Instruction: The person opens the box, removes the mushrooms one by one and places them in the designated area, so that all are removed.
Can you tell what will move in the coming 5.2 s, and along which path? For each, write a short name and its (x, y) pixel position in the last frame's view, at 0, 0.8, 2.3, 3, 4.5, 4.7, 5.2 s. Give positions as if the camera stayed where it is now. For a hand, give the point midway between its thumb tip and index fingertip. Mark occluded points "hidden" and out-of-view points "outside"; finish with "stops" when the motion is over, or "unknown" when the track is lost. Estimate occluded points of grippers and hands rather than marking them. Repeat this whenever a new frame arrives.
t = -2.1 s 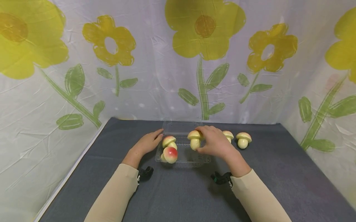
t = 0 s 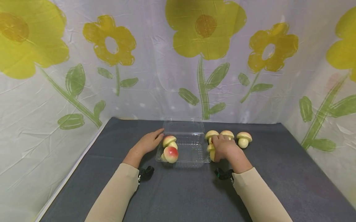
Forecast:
toy mushroom with red-tinted cap: (170, 155) (170, 155) (170, 155) (169, 153) (182, 155) (182, 155) (185, 151)
right hand: (212, 152) (211, 145) (177, 145) (164, 155) (176, 153) (177, 154) (179, 151)

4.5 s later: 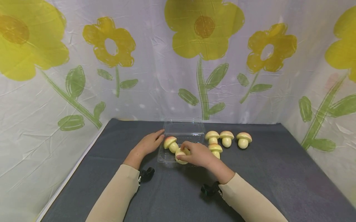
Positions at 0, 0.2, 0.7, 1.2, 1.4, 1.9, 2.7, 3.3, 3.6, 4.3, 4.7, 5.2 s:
toy mushroom with red-tinted cap: (182, 156) (182, 155) (184, 151) (191, 145) (193, 144) (202, 145) (226, 142) (228, 151) stops
right hand: (175, 154) (177, 155) (179, 152) (186, 144) (188, 143) (198, 144) (223, 143) (229, 148) (228, 148) (227, 150) (224, 144) (206, 136)

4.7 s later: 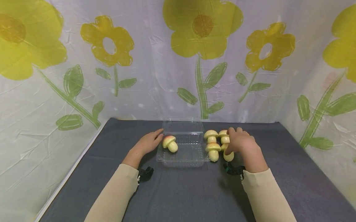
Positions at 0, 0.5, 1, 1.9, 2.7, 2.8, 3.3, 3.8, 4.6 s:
toy mushroom with red-tinted cap: (170, 144) (170, 144) (170, 144) (170, 144) (169, 150) (169, 150) (172, 154) (175, 154) (172, 155)
right hand: (223, 143) (205, 135) (183, 140) (168, 146) (168, 148) (168, 149) (170, 149) (171, 149) (170, 152)

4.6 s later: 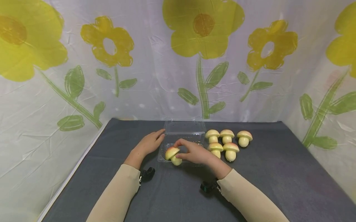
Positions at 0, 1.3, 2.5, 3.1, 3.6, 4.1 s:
toy mushroom with red-tinted cap: (174, 155) (186, 149) (209, 137) (233, 135) (248, 144) hidden
right hand: (171, 152) (182, 149) (205, 138) (229, 137) (249, 147) unknown

